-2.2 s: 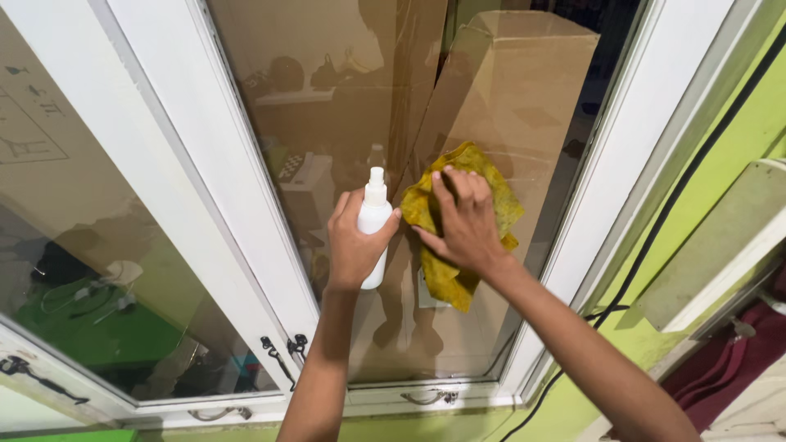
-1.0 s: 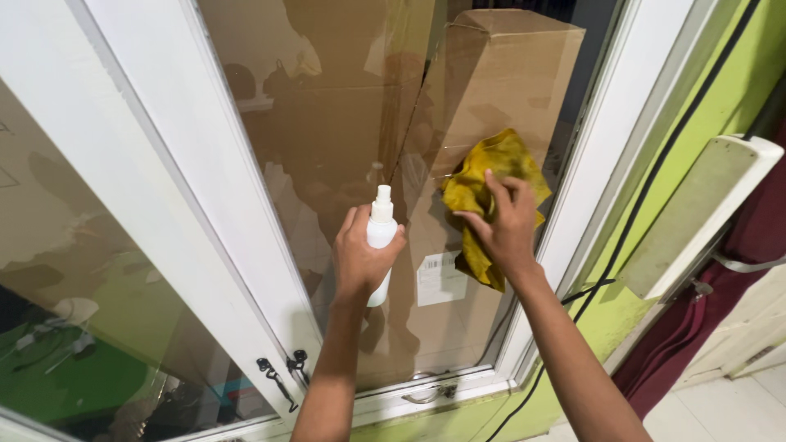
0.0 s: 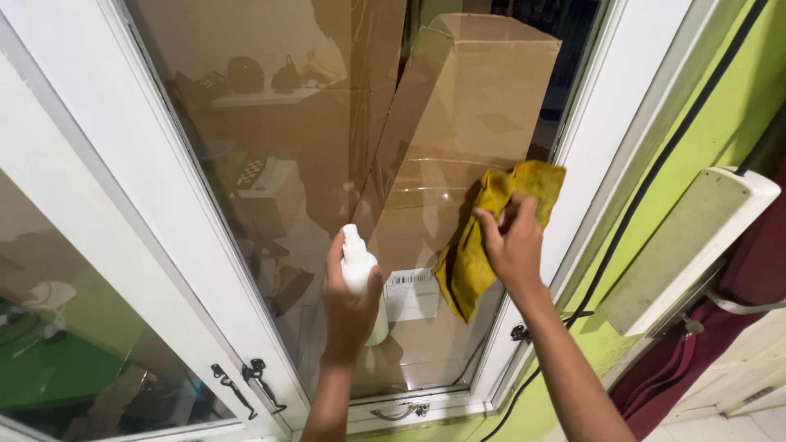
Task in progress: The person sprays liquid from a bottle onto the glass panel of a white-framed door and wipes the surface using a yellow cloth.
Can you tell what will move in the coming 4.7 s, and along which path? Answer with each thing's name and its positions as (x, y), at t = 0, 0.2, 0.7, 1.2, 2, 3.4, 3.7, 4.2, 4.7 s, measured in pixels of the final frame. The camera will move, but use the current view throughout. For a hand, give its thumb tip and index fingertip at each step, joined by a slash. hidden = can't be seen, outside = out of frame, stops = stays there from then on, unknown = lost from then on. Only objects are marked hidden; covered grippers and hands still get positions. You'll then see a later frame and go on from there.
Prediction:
white spray bottle: (362, 281) (359, 277) (344, 275) (346, 278) (347, 279) (350, 280) (350, 279) (321, 284) (234, 289)
yellow cloth: (499, 231) (503, 229) (489, 261) (509, 220) (510, 213) (498, 249) (490, 272) (429, 255) (343, 249)
left hand: (379, 265)/(344, 233) (374, 267)/(351, 229) (358, 258)/(330, 233) (361, 261)/(338, 236) (361, 264)/(343, 237) (365, 264)/(344, 236) (366, 263)/(347, 236) (343, 267)/(319, 229) (257, 277)/(230, 243)
right hand: (479, 212)/(510, 200) (483, 208)/(514, 196) (474, 247)/(503, 237) (496, 197)/(521, 195) (496, 189)/(520, 190) (489, 233)/(505, 231) (480, 255)/(504, 248) (424, 230)/(445, 222) (335, 231)/(354, 214)

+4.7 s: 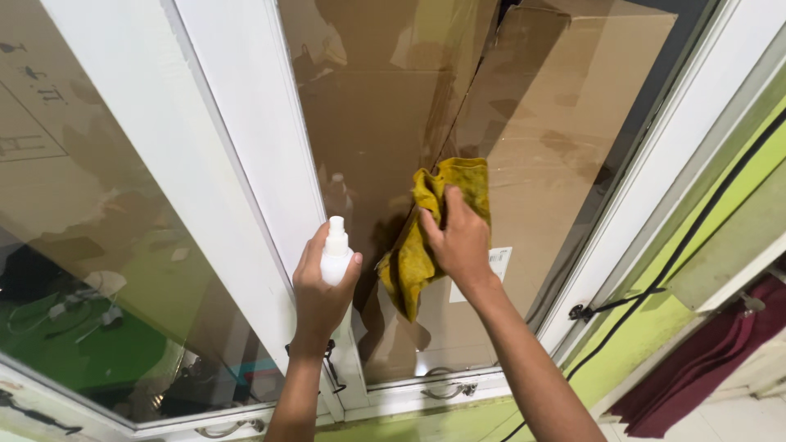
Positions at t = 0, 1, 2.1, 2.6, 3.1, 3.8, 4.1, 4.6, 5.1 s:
white spray bottle: (335, 268) (310, 283) (304, 283) (305, 281) (305, 278) (406, 263) (451, 254) (516, 248) (555, 221)
yellow cloth: (432, 228) (371, 251) (460, 228) (420, 234) (383, 252) (513, 242) (552, 242) (569, 225) (583, 219)
left hand: (355, 255)/(330, 222) (333, 276)/(304, 249) (328, 278)/(301, 254) (329, 275)/(301, 252) (332, 273)/(297, 252) (427, 259)/(390, 223) (465, 250)/(433, 208) (525, 245)/(508, 195) (566, 207)/(560, 153)
right hand: (424, 211)/(444, 193) (354, 230)/(374, 222) (462, 202)/(476, 212) (417, 214)/(435, 212) (364, 247)/(380, 235) (506, 226)/(531, 213) (548, 224)/(572, 214) (564, 200)/(589, 194) (579, 193)/(604, 186)

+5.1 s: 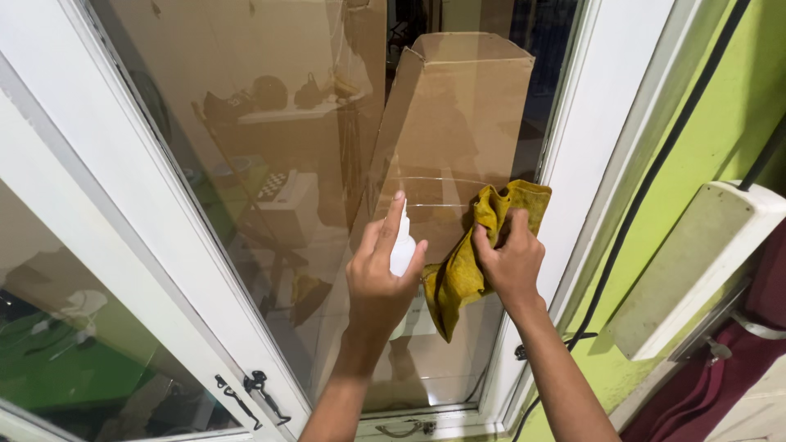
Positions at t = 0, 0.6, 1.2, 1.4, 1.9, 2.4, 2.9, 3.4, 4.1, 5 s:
white spray bottle: (403, 255) (405, 243) (422, 223) (417, 219) (369, 238) (341, 255) (343, 257) (334, 259) stops
yellow cloth: (484, 250) (484, 251) (488, 249) (486, 250) (486, 250) (494, 242) (499, 196) (486, 251) (477, 214) (494, 229)
left hand: (422, 241)/(399, 191) (424, 229)/(398, 171) (444, 203)/(426, 145) (436, 192)/(416, 137) (391, 223)/(345, 184) (362, 238)/(333, 211) (367, 243)/(339, 225) (354, 247)/(332, 234) stops
right hand: (480, 224)/(503, 218) (480, 229)/(504, 222) (483, 225)/(508, 215) (484, 226)/(508, 217) (479, 230)/(507, 218) (458, 236)/(495, 190) (452, 192)/(506, 131) (449, 248)/(492, 199) (434, 200)/(488, 150) (452, 222)/(499, 172)

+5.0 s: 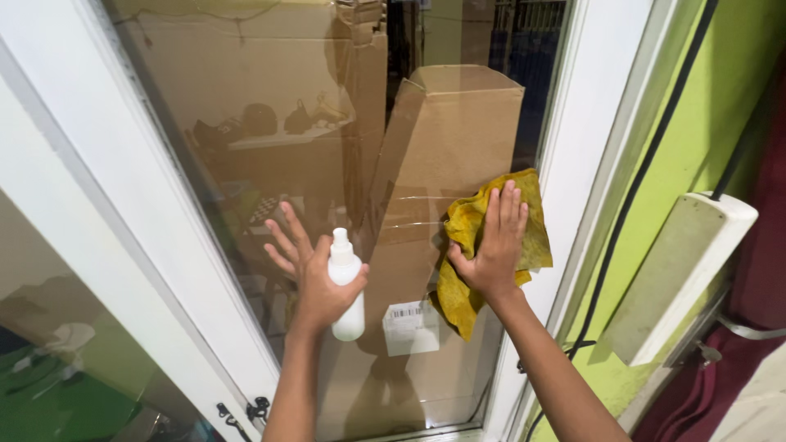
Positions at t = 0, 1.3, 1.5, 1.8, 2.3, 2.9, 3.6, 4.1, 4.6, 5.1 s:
yellow cloth: (494, 246) (456, 259) (442, 261) (490, 241) (445, 256) (467, 236) (509, 219) (494, 217) (491, 221) (525, 196)
right hand: (454, 239)/(497, 192) (415, 260)/(438, 212) (406, 279)/(416, 222) (452, 237)/(501, 187) (406, 267)/(421, 209) (425, 235)/(467, 180) (491, 197)/(522, 200) (495, 281)/(457, 238) (464, 261)/(493, 246) (499, 231)/(493, 238)

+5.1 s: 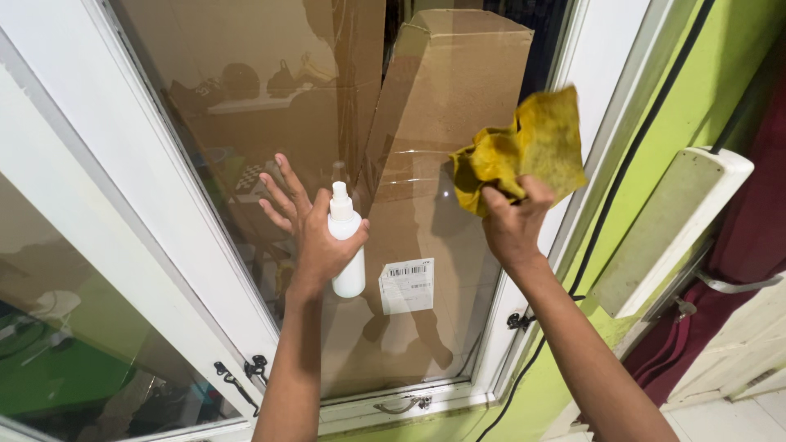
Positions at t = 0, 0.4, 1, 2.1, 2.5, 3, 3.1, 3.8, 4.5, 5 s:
yellow cloth: (521, 155) (508, 178) (537, 174) (517, 170) (518, 171) (502, 146) (493, 159) (499, 154) (489, 163) (487, 161)
right hand: (494, 192)/(487, 198) (465, 230)/(470, 204) (480, 171)/(507, 146) (502, 185)/(535, 155) (466, 199)/(510, 158) (441, 208)/(488, 140) (438, 222)/(478, 153) (437, 196)/(484, 151) (442, 194)/(474, 139) (446, 221)/(476, 139)

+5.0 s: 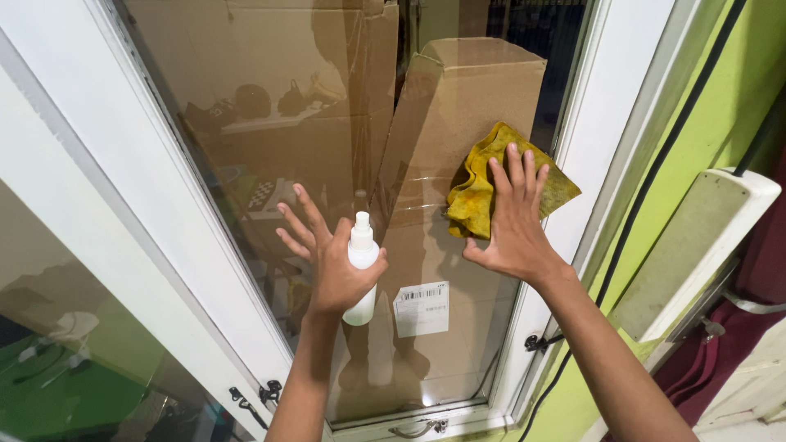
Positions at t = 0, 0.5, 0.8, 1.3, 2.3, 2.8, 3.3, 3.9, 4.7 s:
yellow cloth: (507, 182) (521, 129) (499, 212) (533, 127) (480, 188) (526, 158) (472, 220) (504, 190) (514, 185)
right hand: (465, 241)/(495, 159) (460, 183)/(519, 109) (471, 246)/(486, 194) (495, 172)/(527, 106) (427, 242)/(477, 166) (460, 202)/(524, 135) (426, 269)/(463, 201) (444, 227)/(506, 168) (458, 219)/(512, 164)

